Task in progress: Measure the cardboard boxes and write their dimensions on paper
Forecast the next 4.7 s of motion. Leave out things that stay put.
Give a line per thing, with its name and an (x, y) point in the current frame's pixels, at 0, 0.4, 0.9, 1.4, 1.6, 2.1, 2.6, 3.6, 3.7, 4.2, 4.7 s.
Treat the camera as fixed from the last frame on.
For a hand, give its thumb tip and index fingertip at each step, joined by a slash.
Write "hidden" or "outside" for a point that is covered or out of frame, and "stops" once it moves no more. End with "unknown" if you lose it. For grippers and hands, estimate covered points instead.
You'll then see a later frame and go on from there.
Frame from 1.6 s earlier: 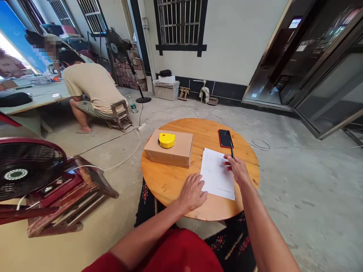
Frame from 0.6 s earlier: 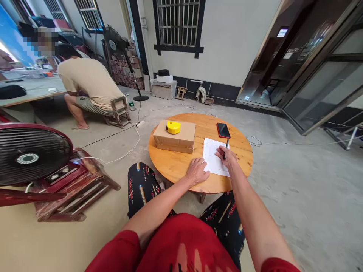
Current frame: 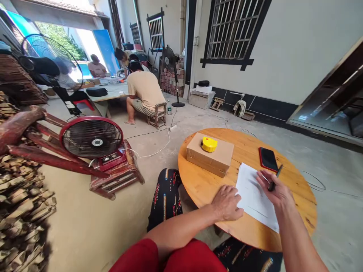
black pen: (276, 178) (271, 181) (290, 190) (276, 194) (275, 196) (287, 205) (278, 207) (286, 196) (286, 195) (265, 186) (255, 188)
left hand: (243, 211)/(238, 202) (243, 211)/(237, 203) (240, 210)/(241, 201) (243, 210)/(242, 205) (239, 199)/(243, 197) (236, 199)/(242, 197) (239, 202)/(241, 192) (239, 200)/(240, 195) (239, 200)/(240, 195) (239, 200)/(240, 195) (238, 197)/(241, 192)
right hand: (269, 176)/(264, 174) (268, 177)/(262, 175) (279, 190)/(275, 188) (271, 195)/(267, 195) (271, 196)/(267, 197) (285, 206)/(279, 207) (274, 207)/(271, 206) (280, 194)/(278, 191) (284, 192)/(276, 189) (258, 180)/(253, 179) (247, 180)/(242, 180)

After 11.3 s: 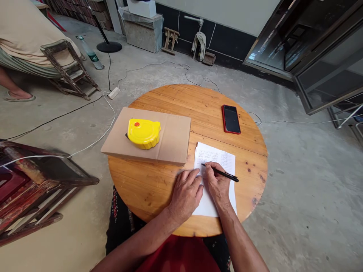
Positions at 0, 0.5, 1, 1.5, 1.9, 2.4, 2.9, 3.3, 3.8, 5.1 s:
brown cardboard box: (148, 137) (148, 137) (148, 137) (148, 137) (148, 137) (148, 137) (148, 137) (148, 137) (148, 137) (170, 161)
black pen: (220, 172) (222, 172) (221, 172) (225, 173) (220, 176) (233, 161) stops
white paper sheets: (214, 180) (214, 180) (214, 180) (214, 180) (214, 180) (214, 180) (224, 171) (236, 174) stops
left hand: (200, 185)/(204, 180) (200, 185)/(203, 180) (200, 185)/(204, 180) (200, 185)/(204, 181) (200, 185)/(204, 181) (200, 185)/(204, 181) (191, 204)/(197, 191) (186, 210)/(198, 201) (183, 212)/(197, 199) (112, 183)/(126, 166)
right hand: (208, 166)/(205, 166) (210, 165)/(207, 166) (208, 165)/(206, 166) (211, 165)/(208, 167) (217, 168)/(213, 157) (228, 186)/(220, 174) (210, 187)/(212, 173) (201, 214)/(198, 199) (197, 221)/(194, 206) (206, 192)/(215, 170)

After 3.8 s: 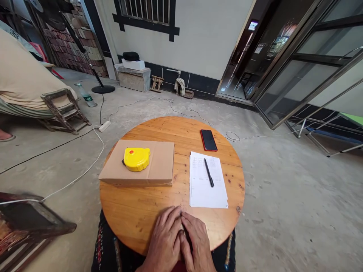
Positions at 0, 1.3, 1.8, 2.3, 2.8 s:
brown cardboard box: (139, 162) (159, 180) (157, 181) (160, 190) (153, 180)
yellow tape measure: (136, 159) (136, 159) (167, 175) (213, 187) (219, 192)
left hand: (174, 231)/(186, 215) (106, 207)/(118, 192) (127, 183)/(130, 171) (120, 223)/(113, 202) (114, 215)/(102, 201)
right hand: (187, 237)/(182, 219) (189, 202)/(196, 182) (154, 186)/(163, 161) (219, 189)/(213, 174) (233, 194)/(214, 179)

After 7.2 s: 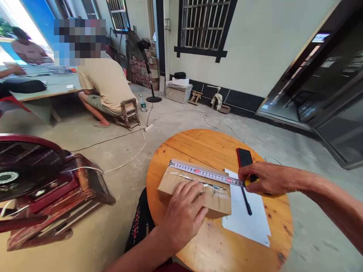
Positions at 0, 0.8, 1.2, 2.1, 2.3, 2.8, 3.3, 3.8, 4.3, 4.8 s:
brown cardboard box: (196, 191) (191, 190) (192, 185) (195, 182) (197, 182) (197, 182) (194, 173) (194, 162) stops
yellow tape measure: (258, 187) (251, 186) (281, 244) outside outside outside outside (240, 227) (232, 218) (232, 222)
left hand: (204, 206)/(210, 198) (202, 204)/(208, 200) (204, 200)/(209, 195) (179, 193)/(183, 188) (182, 194)/(186, 189) (182, 194)/(186, 189) (184, 163)/(186, 157) (177, 169)/(168, 153) (180, 178)/(168, 160) (179, 179)/(169, 162)
right hand: (245, 188)/(245, 186) (248, 189)/(245, 188) (253, 219)/(258, 220) outside outside outside (244, 262)/(257, 271) (225, 206)/(229, 208) (218, 200)/(222, 203) (219, 202)/(223, 205)

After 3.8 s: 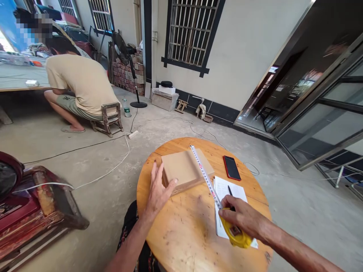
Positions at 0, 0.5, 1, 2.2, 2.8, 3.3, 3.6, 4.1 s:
yellow tape measure: (237, 230) (229, 223) (229, 227) (214, 228) (182, 164) (186, 165) stops
left hand: (173, 179)/(164, 163) (176, 189)/(163, 170) (175, 189)/(164, 172) (198, 239)/(199, 213) (167, 215)/(164, 195) (176, 200)/(166, 182) (169, 186)/(161, 174) (192, 236)/(197, 223)
right hand: (222, 211)/(225, 213) (214, 206)/(217, 209) (215, 208)/(219, 211) (209, 232)/(203, 206) (178, 168)/(178, 157) (207, 169)/(208, 164) (206, 183)/(205, 173) (236, 204)/(236, 203)

